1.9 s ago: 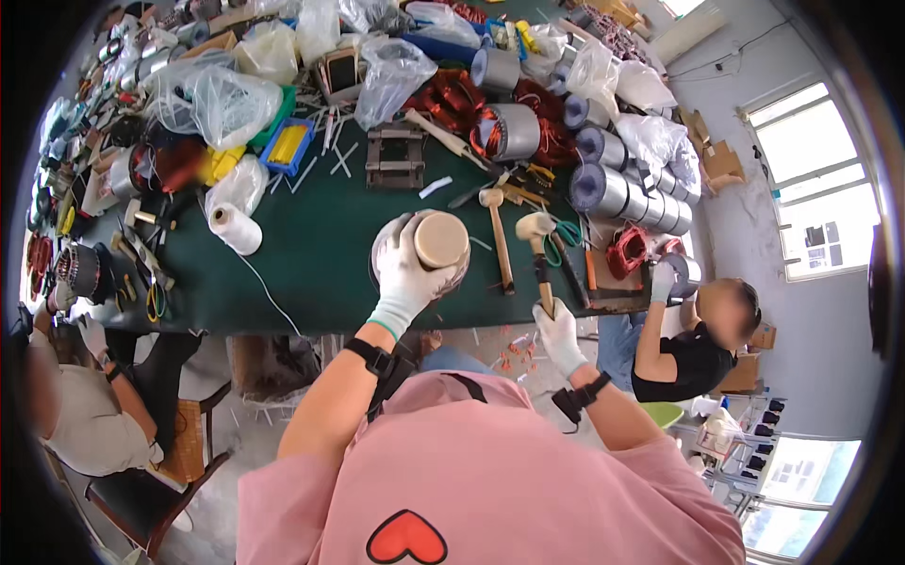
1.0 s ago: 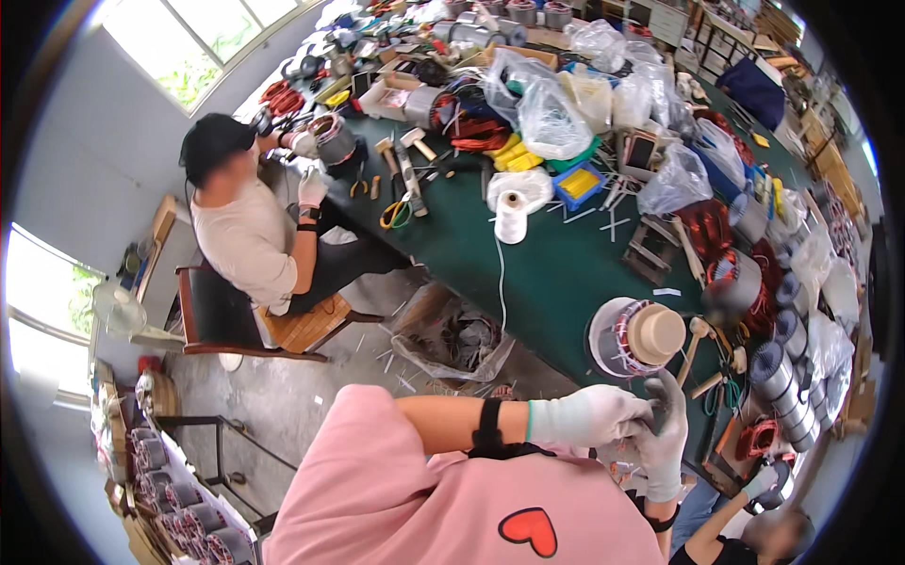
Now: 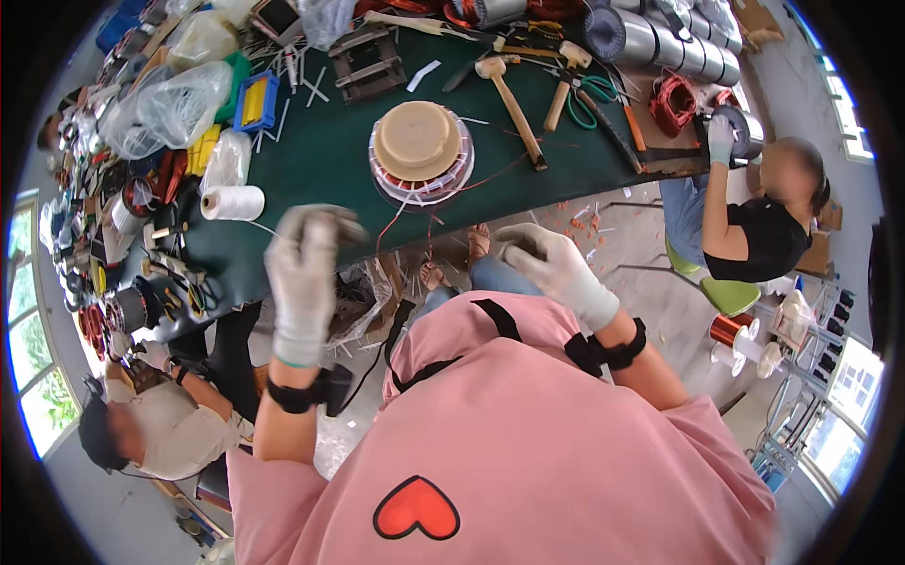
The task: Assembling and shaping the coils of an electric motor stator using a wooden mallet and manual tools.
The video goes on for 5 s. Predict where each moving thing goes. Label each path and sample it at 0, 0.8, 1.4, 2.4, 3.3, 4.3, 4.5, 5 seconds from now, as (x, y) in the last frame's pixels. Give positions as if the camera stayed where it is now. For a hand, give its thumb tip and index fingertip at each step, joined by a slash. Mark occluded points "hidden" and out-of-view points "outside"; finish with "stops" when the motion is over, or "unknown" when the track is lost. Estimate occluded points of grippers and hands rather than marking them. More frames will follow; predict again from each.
stator with laced copper windings: (420, 158) (412, 141) (426, 116) (432, 126) (437, 126) (424, 129) (423, 126) (413, 127)
beige stepped forming plug: (417, 138) (388, 154) (407, 138) (411, 142) (411, 147) (400, 153) (400, 153) (393, 152)
flat wooden stick with black-taped grip: (421, 25) (421, 25) (424, 31) (516, 104) (563, 113) (487, 106) (536, 75) (435, 121)
left hand: (342, 226)/(343, 211) (462, 161)/(469, 135) (235, 147)/(249, 141) (423, 164)/(428, 128) (413, 173)/(427, 138) (408, 194)/(429, 169) (413, 191)/(429, 163) (408, 192)/(422, 170)
right hand: (508, 254)/(500, 236) (498, 179)/(490, 177) (469, 56)/(478, 44) (497, 150)/(504, 151) (543, 128)/(550, 114) (506, 132)/(502, 108) (507, 123)/(498, 94) (486, 169)/(453, 125)

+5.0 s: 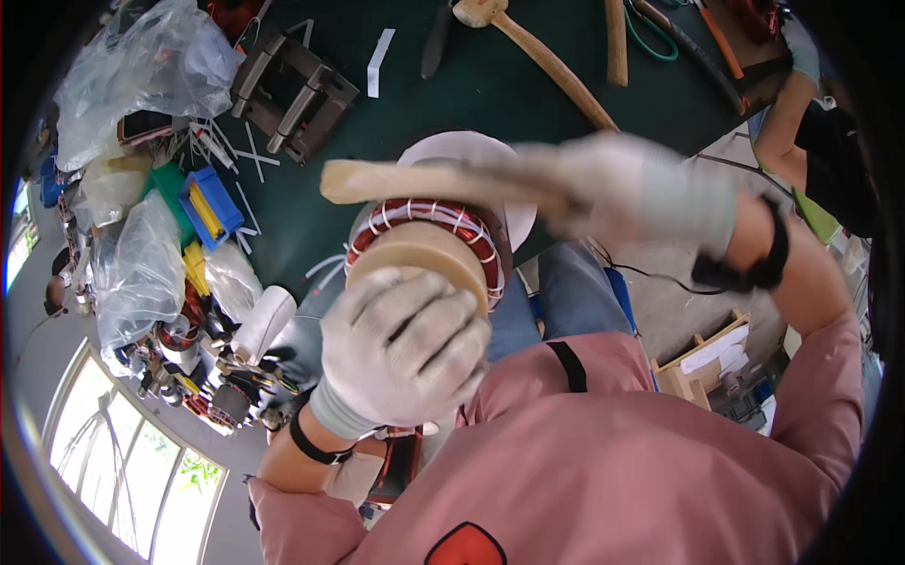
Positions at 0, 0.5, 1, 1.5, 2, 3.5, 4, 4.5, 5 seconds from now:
stator with laced copper windings: (428, 226) (428, 215) (422, 213) (418, 212) (421, 213) (413, 208) (409, 197) (415, 205) (415, 197)
beige stepped forming plug: (417, 282) (417, 279) (411, 279) (398, 304) (409, 271) (410, 267) (409, 256) (418, 262) (427, 258)
flat wooden stick with black-taped grip: (460, 184) (577, 47) (475, 58) (653, 13) (451, 187) (438, 168) outside (418, 169) outside
left hand: (468, 348)/(477, 328) (467, 340)/(474, 310) (467, 346)/(482, 331) (367, 251)/(376, 182) (445, 321)/(457, 295) (462, 329)/(464, 292) (481, 319)/(477, 275) (480, 325)/(489, 303) (498, 319)/(501, 289)
right hand: (567, 219)/(489, 154) (551, 108)/(495, 61) (559, 120)/(520, 58) (611, 22)/outside (543, 244)/(489, 190) (568, 63)/(525, 52) (563, 22)/outside (543, 138)/(463, 104) (527, 32)/(480, 3)

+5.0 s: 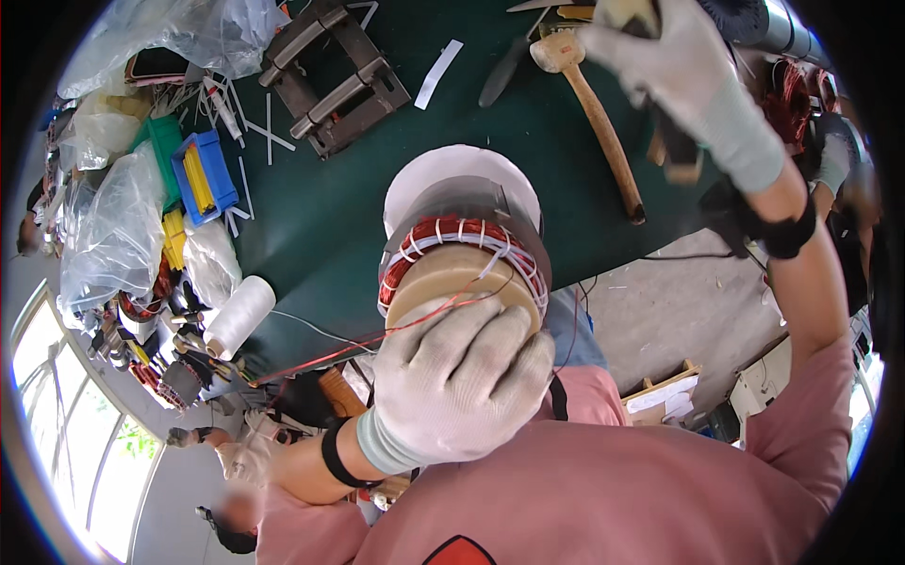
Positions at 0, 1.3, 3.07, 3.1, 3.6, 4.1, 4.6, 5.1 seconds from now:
stator with laced copper windings: (462, 237) (491, 245) (489, 258) (489, 258) (495, 260) (488, 261) (489, 266) (489, 257)
beige stepped forming plug: (461, 299) (462, 314) (457, 314) (459, 313) (463, 318) (465, 318) (461, 317) (458, 311)
flat wooden stick with black-taped grip: (643, 42) (644, 89) (666, 124) stops
thin metal tool with dark handle: hidden hidden (676, 215) (672, 202) (645, 229) (656, 318) (642, 230) (677, 97)
left hand: (520, 366)/(536, 344) (496, 380)/(513, 340) (477, 378)/(504, 357) (474, 374)/(502, 353) (469, 360)/(490, 334) stops
right hand: (601, 100)/(565, 56) (635, 177)/(656, 115) (701, 162)/(679, 171) (689, 149)/(662, 165) (694, 199)/(650, 219) (633, 290)/(613, 275) (665, 193)/(629, 215) (734, 119)/(708, 104)

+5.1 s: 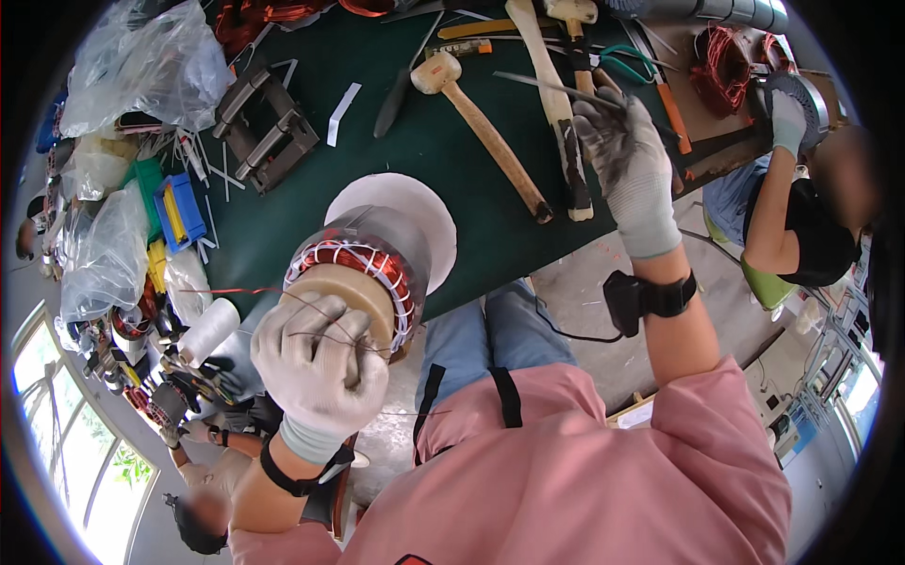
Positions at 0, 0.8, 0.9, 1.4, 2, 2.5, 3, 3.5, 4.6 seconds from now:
beige stepped forming plug: (338, 308) (339, 309) (340, 307) (340, 310) (336, 307) (334, 304) (336, 306) (332, 306) (238, 319)
flat wooden stick with black-taped grip: (556, 106) (507, 148) (452, 211) (497, 193) (398, 233) (479, 112) (369, 196) (341, 221) (404, 107)
left hand: (357, 347)/(359, 324) (356, 342)/(354, 314) (355, 342)/(355, 312) (355, 341)/(352, 309) (374, 353)/(371, 326) (387, 372)/(394, 353) (376, 389)/(383, 372) (369, 390)/(391, 351) (320, 375)/(289, 358)
right hand: (633, 96)/(602, 88) (514, 182)/(524, 128) (486, 276)/(486, 199) (495, 303)/(483, 229) (493, 272)/(464, 199) (480, 232)/(447, 151) (457, 187)/(392, 151) (430, 186)/(342, 174) (508, 190)/(498, 158)

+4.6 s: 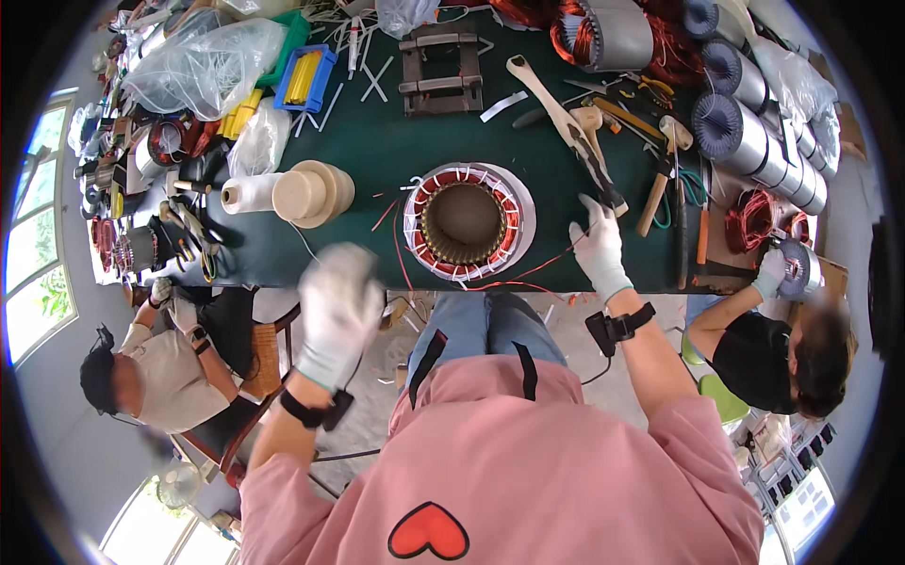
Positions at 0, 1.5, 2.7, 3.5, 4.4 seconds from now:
stator with laced copper windings: (464, 222) (498, 204) (450, 216) (452, 224) (474, 225)
wooden mallet with plain handle: (597, 155) (597, 155) (591, 160) (537, 271) hidden
left hand: (369, 282)/(356, 250) (435, 230)/(450, 232) (443, 287)/(391, 231) (482, 269)/(402, 210) (508, 283)/(415, 215)
right hand: (574, 226)/(578, 202) (469, 210)/(493, 225) (594, 198)/(607, 173) (658, 283)/(656, 250) (741, 237)/(735, 201)

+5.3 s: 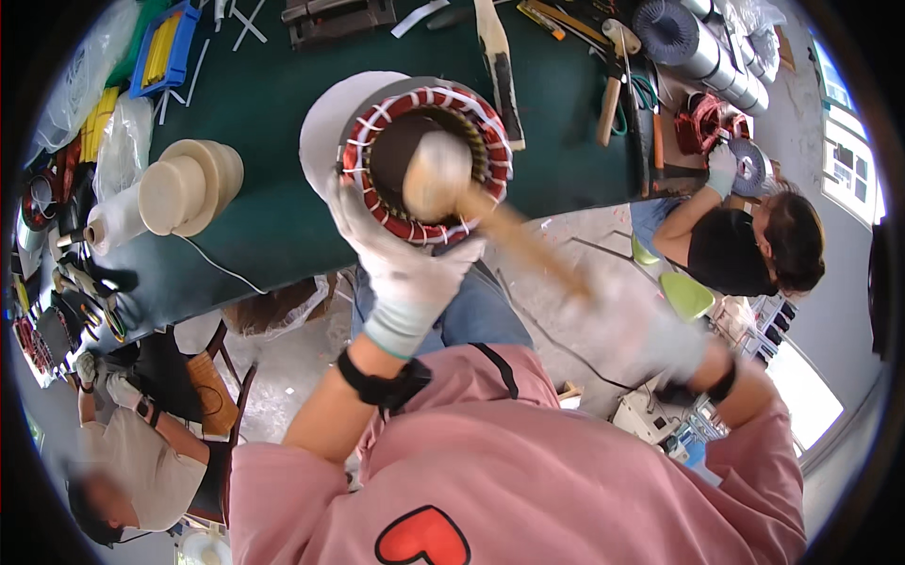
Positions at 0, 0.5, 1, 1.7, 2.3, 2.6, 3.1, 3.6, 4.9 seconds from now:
stator with laced copper windings: (426, 160) (432, 148) (424, 142) (416, 143) (414, 142) (400, 145) (428, 161) stops
beige stepped forming plug: (188, 189) (188, 189) (188, 189) (188, 189) (188, 189) (188, 189) (199, 169) (386, 184) (428, 130)
mallet with black-banded handle: (614, 81) (614, 81) (614, 81) (614, 81) (614, 81) (614, 81) (614, 81) (614, 81) (778, 127)
wooden mallet with plain handle: (509, 233) (804, 98) (516, 192) (466, 250) (756, 242) (713, 183) (619, 123) (548, 79) (565, 101)
left hand: (485, 238)/(339, 187) (464, 214)/(346, 126) (489, 209)/(341, 145) (474, 214)/(328, 142) (469, 215)/(329, 141) (456, 220)/(310, 150) (215, 180)/(165, 137) (375, 243)/(306, 89) (449, 163)/(376, 77)
right hand: (665, 206)/(666, 173) (754, 188)/(744, 180) (738, 198)/(731, 187) (617, 270)/(624, 260) (661, 258)/(631, 247) (562, 283)/(551, 282) (591, 190)/(602, 176) (511, 81)/(530, 57) (767, 293)/(735, 251)

